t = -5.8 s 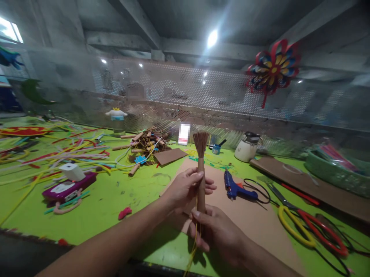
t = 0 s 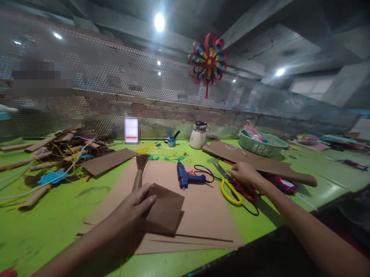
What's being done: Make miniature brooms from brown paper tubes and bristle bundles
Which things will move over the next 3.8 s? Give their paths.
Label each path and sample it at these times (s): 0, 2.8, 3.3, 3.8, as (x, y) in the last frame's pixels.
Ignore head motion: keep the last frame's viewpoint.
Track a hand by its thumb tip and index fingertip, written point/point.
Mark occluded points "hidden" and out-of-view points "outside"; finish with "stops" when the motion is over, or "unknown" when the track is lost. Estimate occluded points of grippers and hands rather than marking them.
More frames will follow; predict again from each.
brown paper piece: (164, 209) (148, 247) (170, 236) (176, 229)
red and yellow handled scissors: (232, 183) hidden hidden (240, 259)
left hand: (160, 196)/(162, 194) (157, 220)/(157, 221) (181, 213)/(181, 217) (188, 209)/(183, 212)

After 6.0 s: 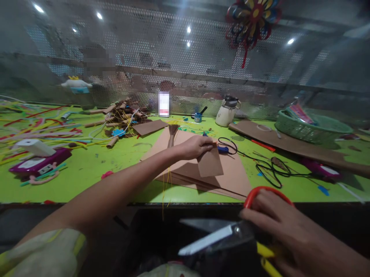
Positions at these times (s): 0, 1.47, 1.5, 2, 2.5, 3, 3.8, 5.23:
brown paper piece: (210, 162) (184, 147) (182, 144) (174, 138) (184, 153) (187, 157) (186, 160) (182, 164)
red and yellow handled scissors: (246, 233) (252, 152) stops
right hand: (277, 237)/(240, 214) (196, 154)/(198, 158) (196, 153)/(198, 156) (198, 139)/(200, 138) (189, 143)/(188, 144) (191, 147)/(190, 146) (190, 150)/(191, 149) (183, 157)/(185, 163)

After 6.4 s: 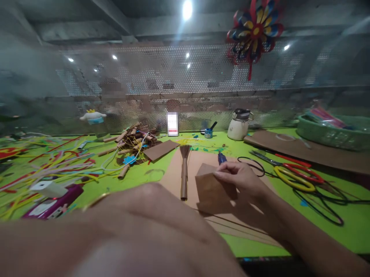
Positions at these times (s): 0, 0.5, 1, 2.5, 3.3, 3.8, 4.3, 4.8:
brown paper piece: (212, 188) (212, 190) (213, 192) (209, 197) (208, 199) (210, 196) (208, 200) (210, 201)

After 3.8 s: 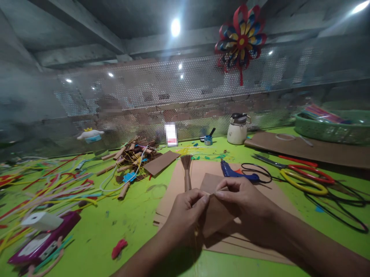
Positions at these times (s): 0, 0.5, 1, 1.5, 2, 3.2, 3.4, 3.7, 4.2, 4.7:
brown paper piece: (217, 214) (216, 219) (218, 219) (218, 219) (220, 209) (232, 212) (234, 213) (238, 213) stops
left hand: (211, 197)/(211, 209) (219, 198)/(216, 211) (215, 199)/(212, 210) (212, 202)/(207, 212) (207, 200)/(202, 209) (220, 217)/(219, 219) (225, 225)/(224, 229) (234, 228)/(231, 232) (231, 223)/(231, 231) (227, 220)/(226, 225)
right hand: (216, 196)/(219, 197) (213, 198)/(216, 201) (215, 196)/(218, 201) (216, 191)/(220, 201) (223, 180)/(222, 194) (249, 217)/(250, 224) (248, 227)/(249, 235) (251, 228)/(250, 236) (254, 226)/(257, 233) (256, 223)/(261, 232)

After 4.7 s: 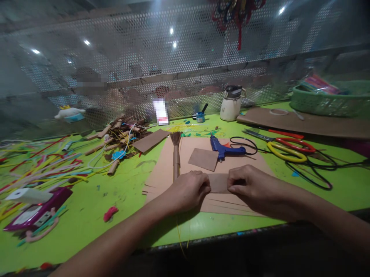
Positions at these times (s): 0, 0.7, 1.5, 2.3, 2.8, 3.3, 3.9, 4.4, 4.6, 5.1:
brown paper piece: (218, 182) (219, 183) (217, 183) (218, 185) (220, 182) (222, 196) stops
left hand: (208, 188)/(207, 192) (207, 189)/(208, 191) (212, 197)/(214, 197) (202, 203)/(203, 208) (211, 191)/(207, 195) (210, 188)/(211, 195) (214, 189)/(212, 194) (212, 189)/(209, 194) (212, 189)/(208, 194) (213, 196)/(209, 200)
right hand: (234, 189)/(238, 196) (236, 188)/(236, 193) (231, 198)/(222, 198) (247, 199)/(241, 202) (228, 196)/(235, 200) (236, 190)/(238, 196) (231, 189)/(233, 195) (236, 189)/(239, 194) (236, 189)/(240, 194) (235, 193)/(238, 195)

